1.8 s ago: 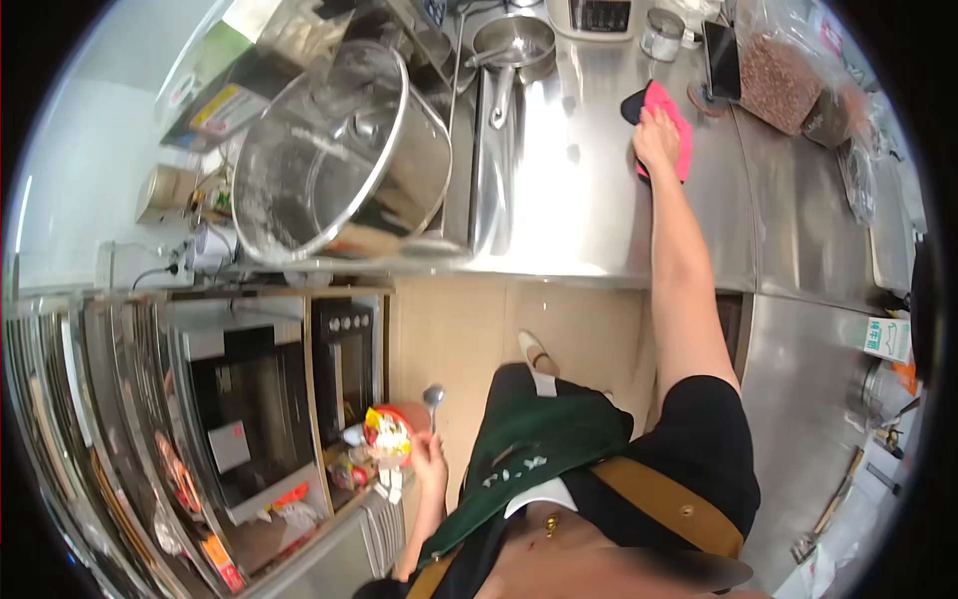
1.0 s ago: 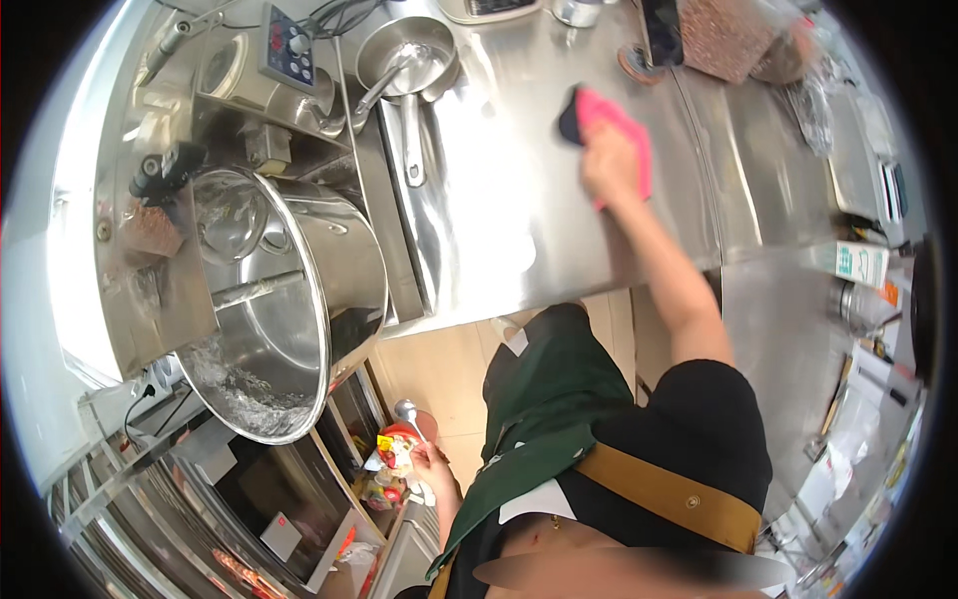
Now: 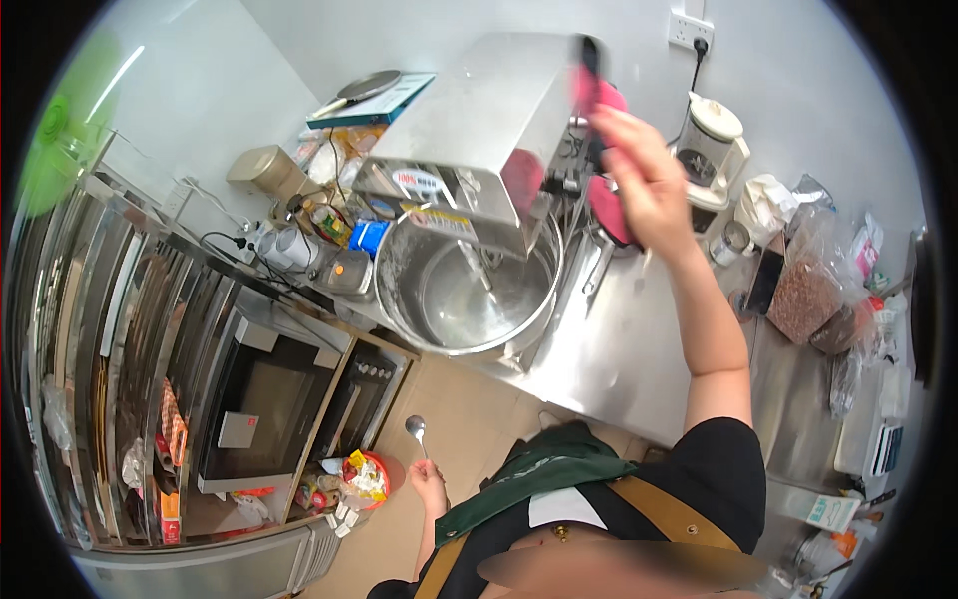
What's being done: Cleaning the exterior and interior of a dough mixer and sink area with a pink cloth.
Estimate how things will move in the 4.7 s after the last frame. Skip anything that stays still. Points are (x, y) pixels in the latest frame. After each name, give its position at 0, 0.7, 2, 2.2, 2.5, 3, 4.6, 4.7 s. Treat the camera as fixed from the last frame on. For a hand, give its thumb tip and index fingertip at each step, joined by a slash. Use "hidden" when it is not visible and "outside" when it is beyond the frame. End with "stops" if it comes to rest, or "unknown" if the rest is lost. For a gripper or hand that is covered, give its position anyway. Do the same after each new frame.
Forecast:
pink and black cloth: (594, 93) (532, 50) (404, 143) (418, 159) (471, 186) (394, 170) (523, 95) (521, 86)
metal spoon: (419, 436) (410, 462) (386, 452) (382, 448) (382, 444) (392, 450) (379, 445) (381, 442)
left hand: (431, 461)/(428, 464) (427, 480)/(426, 485) (405, 470)/(407, 472) (401, 466)/(403, 468) (400, 461)/(402, 463) (410, 465)/(410, 466) (397, 459)/(398, 462) (399, 459)/(399, 461)
right hand: (613, 155)/(601, 124) (517, 35)/(507, 37) (404, 195)/(395, 191) (437, 208)/(426, 202) (488, 236)/(478, 224) (394, 161)/(389, 163) (492, 72)/(488, 64) (491, 67)/(488, 61)

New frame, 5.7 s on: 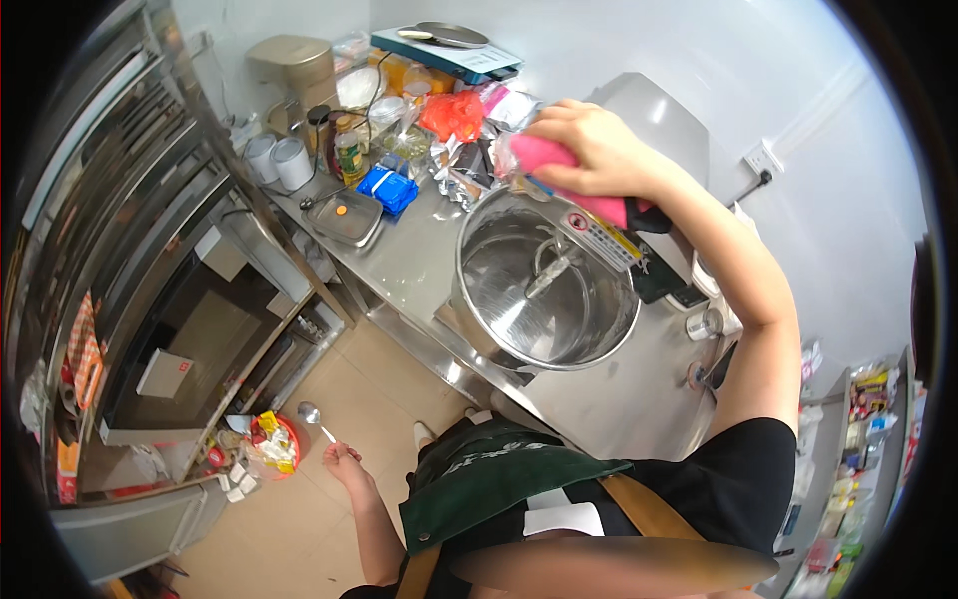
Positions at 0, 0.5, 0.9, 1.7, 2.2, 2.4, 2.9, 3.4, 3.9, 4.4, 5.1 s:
pink and black cloth: (576, 177) (665, 243) (680, 190) (653, 131) (663, 207) (652, 250) (630, 206) (617, 209) (626, 244) (609, 236) (571, 320)
metal spoon: (316, 421) (329, 421) (315, 438) (325, 448) (324, 416) (325, 404) (319, 422) (343, 423) (341, 411) (341, 413) (335, 449)
left hand: (337, 443)/(340, 448) (349, 442)/(351, 445) (333, 454)/(332, 456) (345, 473)/(342, 476) (339, 444)/(336, 448) (338, 435)/(336, 441) (332, 452)/(328, 459) (353, 441)/(351, 446) (348, 431)/(342, 438) (345, 447)/(341, 452) (345, 467)/(341, 471)
right hand: (551, 174)/(537, 137) (674, 289)/(673, 252) (689, 154)/(690, 132) (671, 109)/(661, 104) (679, 214)/(685, 187) (667, 259)/(665, 237) (635, 208)/(642, 195) (629, 200)/(636, 187) (641, 240)/(642, 226) (630, 223)/(616, 218) (558, 284)/(549, 273)

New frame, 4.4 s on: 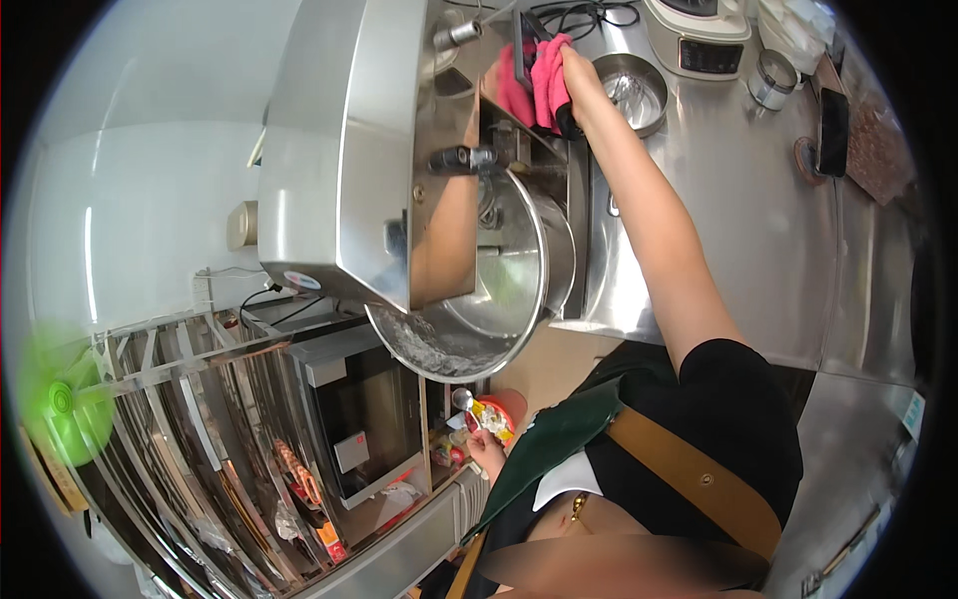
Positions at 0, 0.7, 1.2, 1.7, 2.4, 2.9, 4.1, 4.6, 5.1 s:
pink and black cloth: (551, 82) (599, 202) (584, 242) (580, 178) (579, 121) (576, 110) (614, 168) (582, 195) (579, 148)
metal spoon: (469, 407) (482, 433) (474, 417) (479, 424) (492, 433) (489, 455) hidden (498, 423) (506, 415)
small steel saucepan with whisk: (632, 96) (632, 96) (632, 96) (632, 96) (632, 96) (632, 96) (608, 61) (614, 70) (614, 70)
left hand: (483, 431)/(482, 436) (496, 443)/(494, 447) (493, 438)/(492, 440) (491, 448)/(489, 453) (499, 441)/(496, 445) (504, 463)/(501, 467) (511, 434)/(507, 438) stops
right hand: (555, 47)/(538, 56) (550, 180)/(536, 175) (581, 251)/(580, 224) (586, 147)/(585, 129) (582, 93)/(586, 76) (576, 82)/(582, 64) (600, 133)/(600, 113) (584, 207)/(589, 182) (578, 141)/(578, 120)

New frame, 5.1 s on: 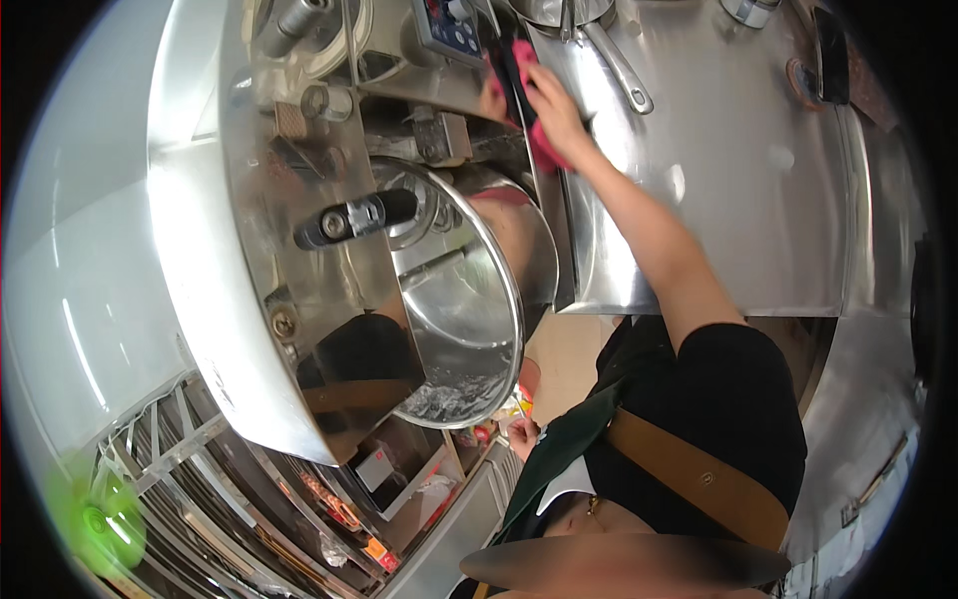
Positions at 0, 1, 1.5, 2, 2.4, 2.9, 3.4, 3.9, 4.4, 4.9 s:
pink and black cloth: (533, 105) (620, 176) (647, 279) (517, 295) (447, 294) (426, 228) (435, 184) (449, 190) (440, 254) (435, 227)
metal spoon: (516, 401) (483, 437) (495, 428) (466, 419) (445, 399) (420, 381) (414, 376) (407, 373) (404, 377) (401, 379)
left hand: (527, 417)/(524, 422) (499, 454)/(499, 457) (512, 446)/(511, 450) (482, 436)/(482, 439) (459, 419)/(458, 420) (438, 398)/(438, 401) (428, 396)/(428, 397) (421, 394)/(421, 395) (417, 397)/(417, 398) (414, 398)/(414, 400)
right hand: (531, 97)/(524, 72) (632, 145)/(633, 122) (620, 283)/(599, 270) (508, 307)/(483, 296) (448, 288)/(448, 266) (425, 207)/(415, 192) (415, 155)/(418, 138) (428, 157)/(436, 138) (426, 237)/(438, 212) (421, 218)/(418, 200)

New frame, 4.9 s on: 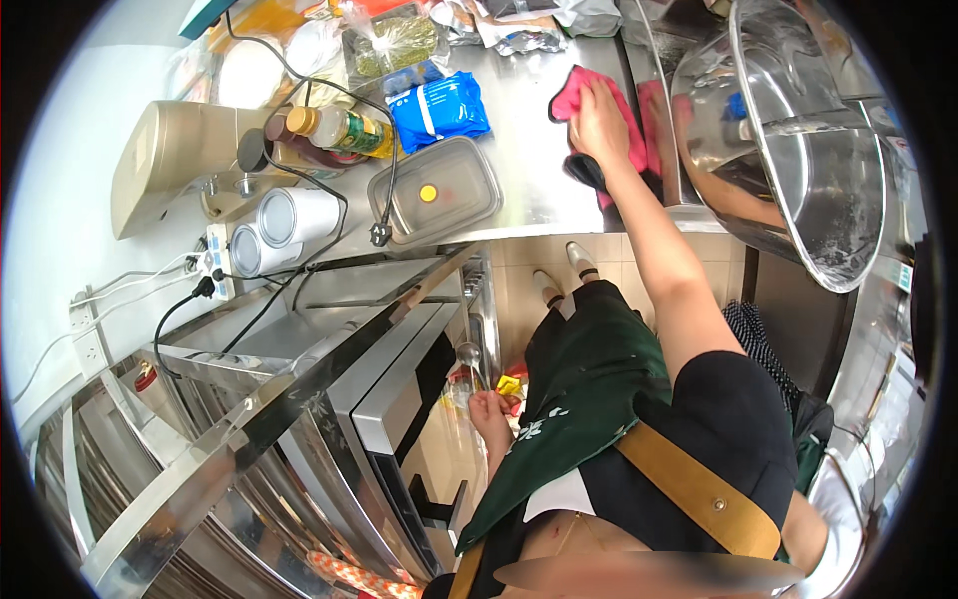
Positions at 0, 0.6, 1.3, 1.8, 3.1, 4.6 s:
pink and black cloth: (596, 127) (551, 191) (604, 267) (718, 263) (653, 175) outside
metal spoon: (472, 364) (480, 366) (492, 284) (519, 177) (536, 138) (536, 138)
left hand: (491, 391)/(490, 394) (496, 395)/(495, 399) (504, 321)/(501, 324) (531, 224)/(527, 227) (629, 231)/(635, 200) outside
right hand: (575, 114)/(583, 90) (527, 194)/(516, 185) (619, 240)/(602, 231) (756, 233)/(738, 197) (668, 178)/(679, 165) (644, 265)/(656, 238)

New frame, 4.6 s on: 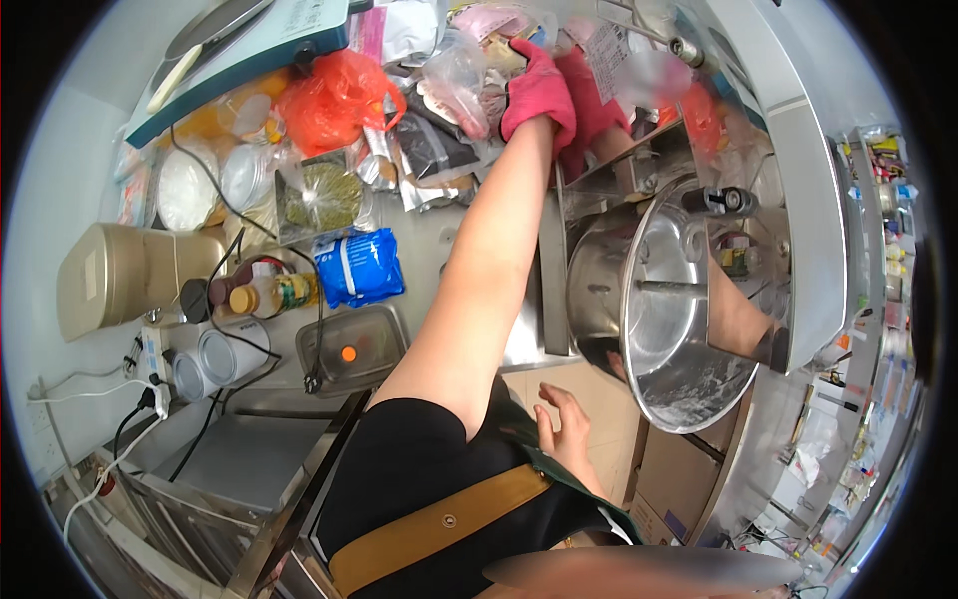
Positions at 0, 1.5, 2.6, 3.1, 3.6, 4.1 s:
pink and black cloth: (539, 96) (550, 214) (570, 214) (571, 218) (552, 238) (544, 220)
left hand: (570, 83)/(546, 67) (561, 205)/(568, 189) (598, 212)/(597, 197) (604, 260)/(614, 227) (593, 229)/(582, 194) (575, 226)/(573, 207)
right hand: (541, 407)/(552, 388) (520, 414)/(522, 399) (525, 413)/(527, 398) (522, 412)/(524, 396) (519, 415)/(521, 399) (516, 417)/(518, 402)

